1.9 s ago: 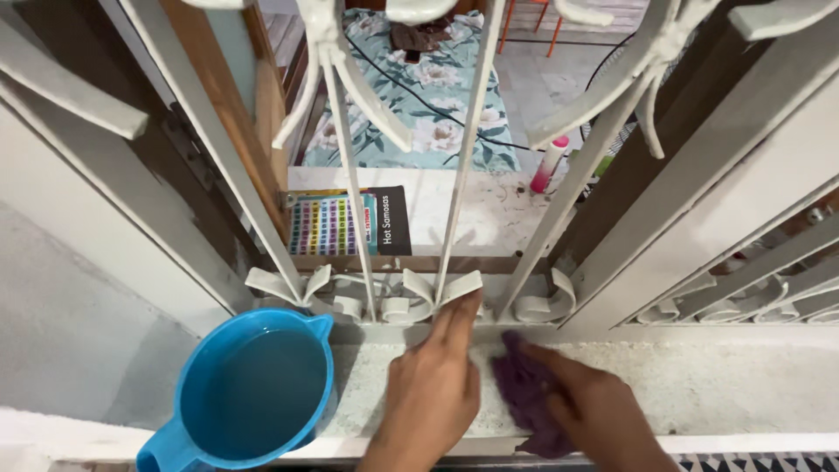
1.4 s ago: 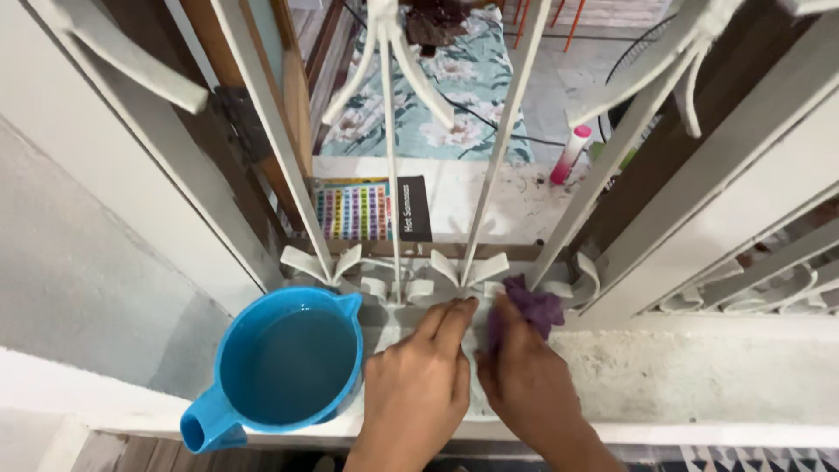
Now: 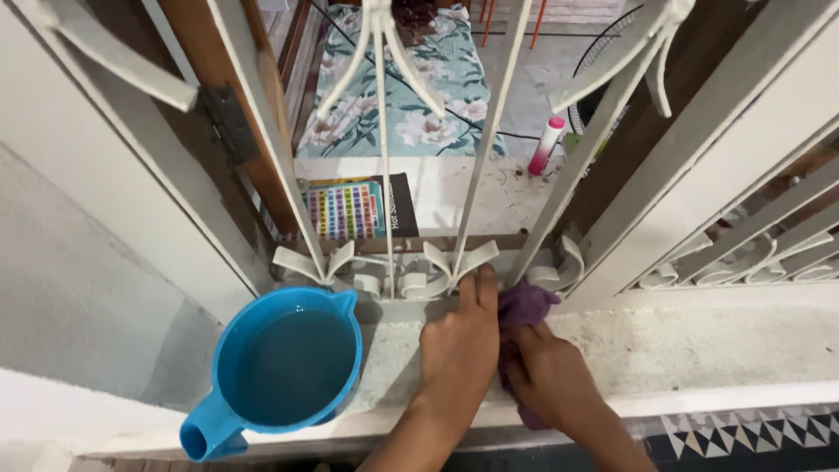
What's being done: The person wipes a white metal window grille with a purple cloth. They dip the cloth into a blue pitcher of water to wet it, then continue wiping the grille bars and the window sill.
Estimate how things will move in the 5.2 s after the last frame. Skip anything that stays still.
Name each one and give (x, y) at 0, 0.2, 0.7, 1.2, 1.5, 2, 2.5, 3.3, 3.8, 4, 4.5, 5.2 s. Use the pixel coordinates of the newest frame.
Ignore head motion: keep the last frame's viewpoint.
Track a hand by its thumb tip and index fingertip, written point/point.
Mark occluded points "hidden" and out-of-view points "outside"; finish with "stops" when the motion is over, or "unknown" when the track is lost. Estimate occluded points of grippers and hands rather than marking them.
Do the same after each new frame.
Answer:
purple cloth: (522, 321) (518, 310) (520, 301) (513, 318) (513, 316) (524, 344) (485, 306) (484, 303) (516, 343) (516, 340) (500, 327) (509, 307)
left hand: (479, 313)/(477, 269) (478, 303)/(473, 266) (480, 295)/(480, 271) (477, 290)/(477, 270) (475, 289)/(475, 272) (461, 312)/(476, 262) (426, 315)/(426, 257) (433, 301)/(425, 289) (430, 302)/(424, 289) (432, 305)/(427, 291) (432, 303)/(426, 293) (433, 296)/(430, 293)
right hand: (513, 363)/(510, 341) (498, 344)/(504, 327) (480, 356)/(481, 308) (494, 374)/(491, 338) (510, 349)/(524, 282) (542, 351)/(544, 304) (472, 337)/(475, 304) (476, 332)/(473, 322) (537, 356)/(533, 337) (539, 352)/(533, 331) (508, 327)/(499, 301) (535, 308)/(526, 257)

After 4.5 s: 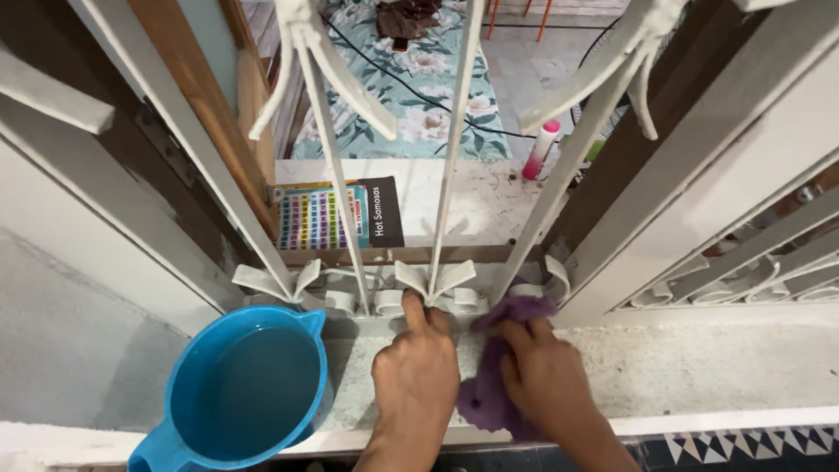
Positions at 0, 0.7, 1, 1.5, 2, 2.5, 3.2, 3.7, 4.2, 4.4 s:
purple cloth: (502, 361) (512, 345) (544, 312) (540, 315) (541, 315) (533, 255) (540, 256) (474, 289) (472, 327) (546, 310)
left hand: (431, 340)/(424, 328) (431, 333)/(428, 329) (435, 331)/(430, 325) (433, 338)/(433, 327) (433, 333)/(433, 333) (426, 296)/(401, 250) (418, 288)/(418, 273) (413, 295)/(417, 274) (416, 297)/(414, 280) (409, 329)/(405, 287)
right hand: (510, 360)/(500, 333) (538, 344)/(528, 292) (546, 317)/(565, 260) (546, 313)/(562, 251) (557, 300)/(558, 248) (532, 262)/(566, 219) (528, 281)/(571, 203) (492, 281)/(523, 276) (489, 262)/(506, 228) (561, 315)/(590, 254)

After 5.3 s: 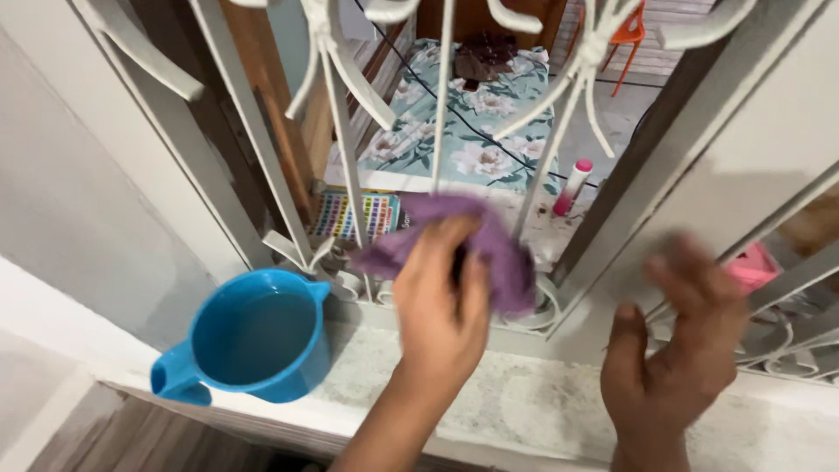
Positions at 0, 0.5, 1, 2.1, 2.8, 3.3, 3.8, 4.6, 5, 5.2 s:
purple cloth: (465, 246) (506, 253) (502, 261) (540, 190) (509, 262) (464, 218) (476, 215) (515, 119) (470, 212) (486, 172)
left hand: (482, 257)/(471, 223) (525, 266)/(501, 257) (520, 266)/(507, 256) (547, 204)/(524, 190) (522, 259)/(493, 259) (479, 234)/(466, 214) (464, 210)/(467, 189) (412, 134)/(387, 100) (398, 151)/(378, 113) (390, 151)/(377, 124)
right hand: (618, 303)/(676, 254) (597, 256)/(678, 206) (594, 258)/(669, 201) (592, 263)/(650, 209) (597, 259)/(620, 207) (518, 229)/(523, 166) (475, 252)/(499, 191) (477, 171)/(484, 119) (449, 252)/(441, 212) (460, 196)/(457, 167)

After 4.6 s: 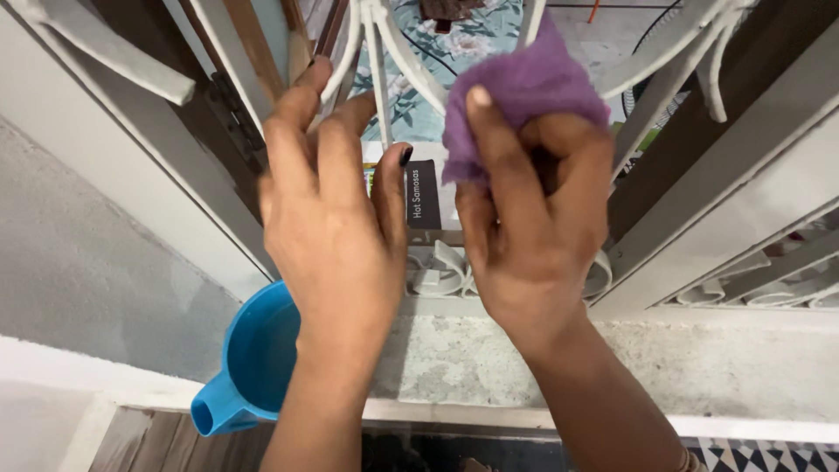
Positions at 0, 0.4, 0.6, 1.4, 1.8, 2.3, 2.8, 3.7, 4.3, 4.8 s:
purple cloth: (524, 105) (473, 211) (494, 175) (512, 177) (498, 153) (522, 309) (507, 205) (467, 190) (443, 190) (456, 198)
left hand: (398, 138)/(361, 101) (382, 158)/(351, 115) (373, 158)/(352, 128) (387, 155)/(354, 120) (399, 162)/(372, 125) (437, 295)/(464, 234) (445, 219)/(460, 174) (275, 66)/(271, 19) (331, 68)/(279, 38) (281, 64)/(289, 21)
right hand: (481, 171)/(487, 112) (454, 257)/(440, 217) (464, 202)/(459, 173) (477, 238)/(468, 193) (474, 225)/(462, 193) (546, 362)/(535, 358) (520, 239)/(551, 161) (464, 244)/(476, 179) (454, 250)/(432, 196) (475, 237)/(475, 182)

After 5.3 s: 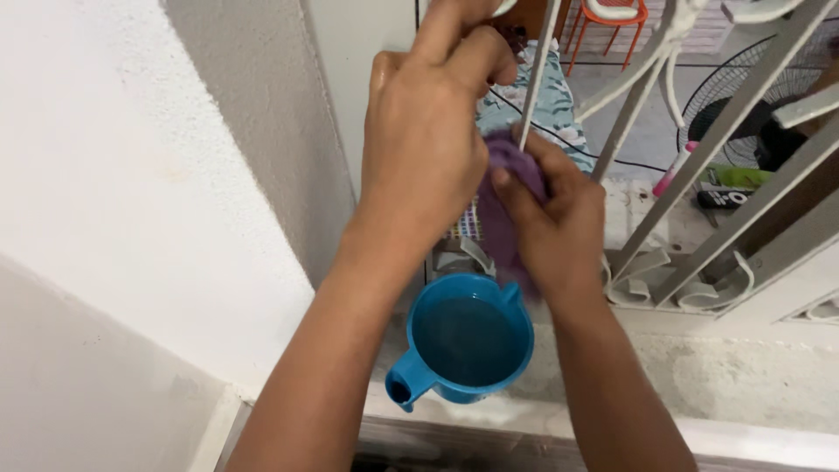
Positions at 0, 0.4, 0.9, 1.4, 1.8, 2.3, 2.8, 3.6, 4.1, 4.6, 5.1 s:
purple cloth: (507, 197) (558, 176) (475, 125) (452, 117) (427, 172) (433, 184) (473, 222) (478, 219) (490, 208) (467, 204) (526, 176)
blue plastic pitcher: (469, 337) (469, 337) (469, 337) (469, 337) (442, 312) (432, 312) (422, 305) (411, 303) (365, 335) stops
left hand: (464, 97)/(499, 74) (439, 115)/(483, 40) (439, 143)/(446, 60) (471, 377)/(459, 310) (425, 369)/(432, 364) (424, 371)/(426, 362) (411, 362)/(414, 357) (427, 380)/(418, 316) (426, 361)/(403, 299) (418, 278)/(412, 208) (453, 196)/(445, 149)
right hand: (495, 173)/(513, 130) (523, 149)/(564, 108) (486, 124)/(489, 78) (462, 131)/(450, 86) (432, 173)/(438, 142) (453, 188)/(450, 165) (471, 251)/(466, 224) (480, 255)/(471, 225) (478, 257)/(465, 235) (465, 260)/(444, 232) (526, 238)/(504, 203)

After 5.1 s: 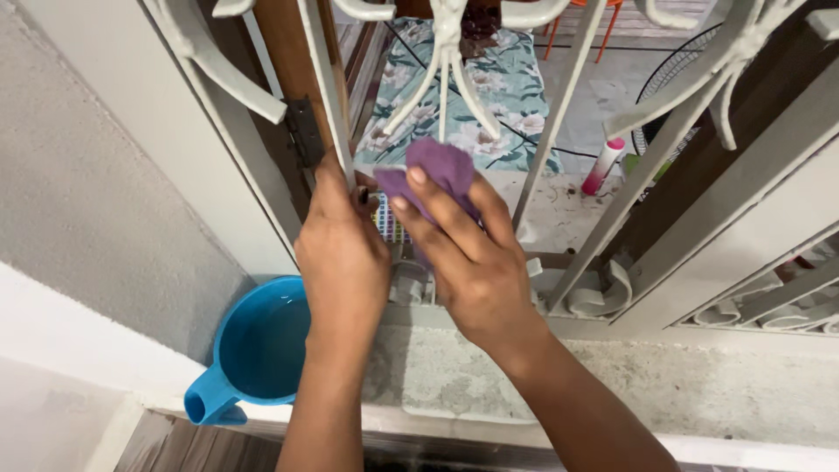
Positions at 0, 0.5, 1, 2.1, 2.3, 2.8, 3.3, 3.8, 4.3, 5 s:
purple cloth: (433, 177) (437, 144) (434, 222) (450, 145) (436, 203) (548, 163) (561, 223) (801, 250) (624, 266) (544, 300)
left hand: (358, 198)/(343, 147) (370, 202)/(352, 181) (370, 205)/(352, 168) (368, 195)/(352, 160) (360, 199)/(345, 169) (481, 183)/(448, 118) (488, 168)/(474, 132) (476, 176)/(475, 151) (465, 173)/(464, 158) (463, 181)/(462, 162)
right hand: (438, 243)/(407, 208) (433, 217)/(414, 170) (436, 269)/(407, 240) (444, 216)/(418, 161) (438, 261)/(411, 222) (540, 234)/(523, 199) (554, 272)/(549, 226) (709, 278)/(731, 231) (606, 306)/(609, 273) (568, 352)/(551, 320)

